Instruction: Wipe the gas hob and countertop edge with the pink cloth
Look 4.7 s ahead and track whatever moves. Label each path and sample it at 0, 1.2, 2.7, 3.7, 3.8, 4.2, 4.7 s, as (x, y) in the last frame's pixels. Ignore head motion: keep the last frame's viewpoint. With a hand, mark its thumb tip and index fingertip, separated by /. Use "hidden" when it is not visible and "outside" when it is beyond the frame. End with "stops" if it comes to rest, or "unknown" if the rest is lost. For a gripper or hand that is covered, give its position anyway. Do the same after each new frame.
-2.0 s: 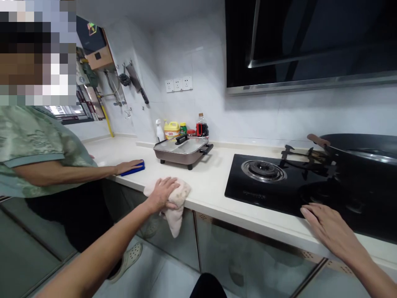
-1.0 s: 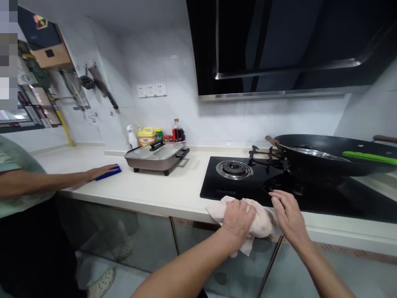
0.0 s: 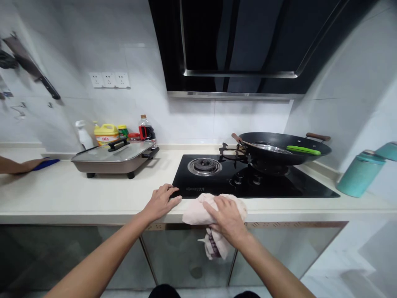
pink cloth: (214, 218) hidden (277, 198) (226, 174) (231, 176) (242, 173) (244, 172)

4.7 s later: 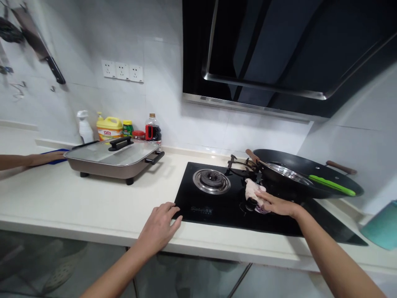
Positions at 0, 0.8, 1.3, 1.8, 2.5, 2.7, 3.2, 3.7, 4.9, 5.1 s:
pink cloth: (256, 195) (258, 189) (277, 206) (303, 229) (220, 237) (275, 242) (327, 259) hidden (264, 268) hidden
right hand: (261, 206)/(255, 194) (269, 200)/(257, 191) unknown

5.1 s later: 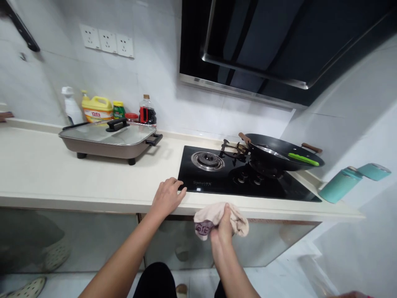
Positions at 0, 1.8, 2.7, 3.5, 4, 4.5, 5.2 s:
pink cloth: hidden hidden (230, 208) (196, 212) (205, 210) (237, 215) (144, 214)
left hand: (183, 187)/(183, 185) (182, 187)/(182, 186) (182, 187)/(182, 186) (202, 207)/(204, 192) (210, 221)/(212, 201) (243, 219)/(242, 209) (143, 218)/(142, 201)

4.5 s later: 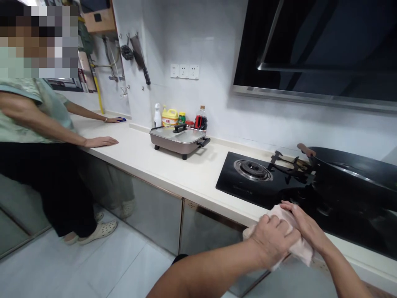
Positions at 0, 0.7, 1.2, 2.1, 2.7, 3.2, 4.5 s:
pink cloth: (282, 236) (187, 197) (244, 218) (185, 196) (193, 195) (211, 195) (201, 195)
left hand: (291, 244)/(291, 232) (186, 201)/(188, 187) (249, 232)/(252, 213) (184, 200)/(186, 187) (205, 188)/(203, 183) (247, 197)/(239, 185) (208, 183)/(205, 184)
right hand: (293, 208)/(279, 207) (281, 211)/(275, 206) (279, 211)/(275, 207) (279, 213)/(276, 207) stops

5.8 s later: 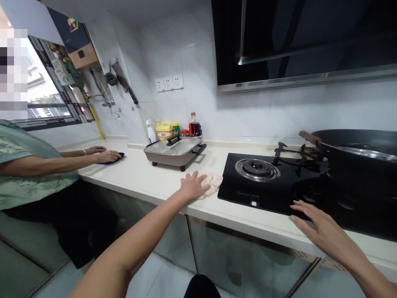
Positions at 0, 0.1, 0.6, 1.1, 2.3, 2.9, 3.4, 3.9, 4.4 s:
pink cloth: (206, 185) (208, 179) (211, 172) (169, 180) (172, 192) (247, 213) (227, 191) (254, 182) (279, 202)
left hand: (211, 185)/(207, 177) (213, 179)/(209, 173) (214, 172)/(210, 166) (173, 181)/(171, 176) (176, 195)/(176, 187) (264, 227)/(259, 214) (229, 189)/(227, 184) (268, 184)/(260, 179) (293, 211)/(288, 200)
right hand: (292, 218)/(289, 208) (292, 218)/(290, 208) (296, 218)/(292, 210) (297, 219)/(293, 208) (297, 216)/(294, 206) (295, 214)/(293, 204) (294, 214)/(292, 205) (295, 210)/(292, 204) (305, 206)/(301, 204)

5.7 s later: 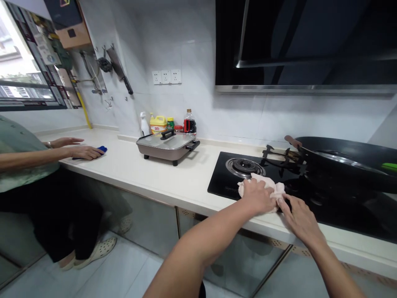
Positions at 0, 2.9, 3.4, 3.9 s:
pink cloth: (263, 190) (193, 201) (268, 223) (252, 220)
left hand: (278, 200)/(271, 193) (191, 215)/(197, 195) (271, 237)/(276, 215) (240, 209)/(236, 194)
right hand: (280, 201)/(281, 197) (280, 207)/(278, 202) (297, 206)/(287, 199) (253, 227)/(254, 205)

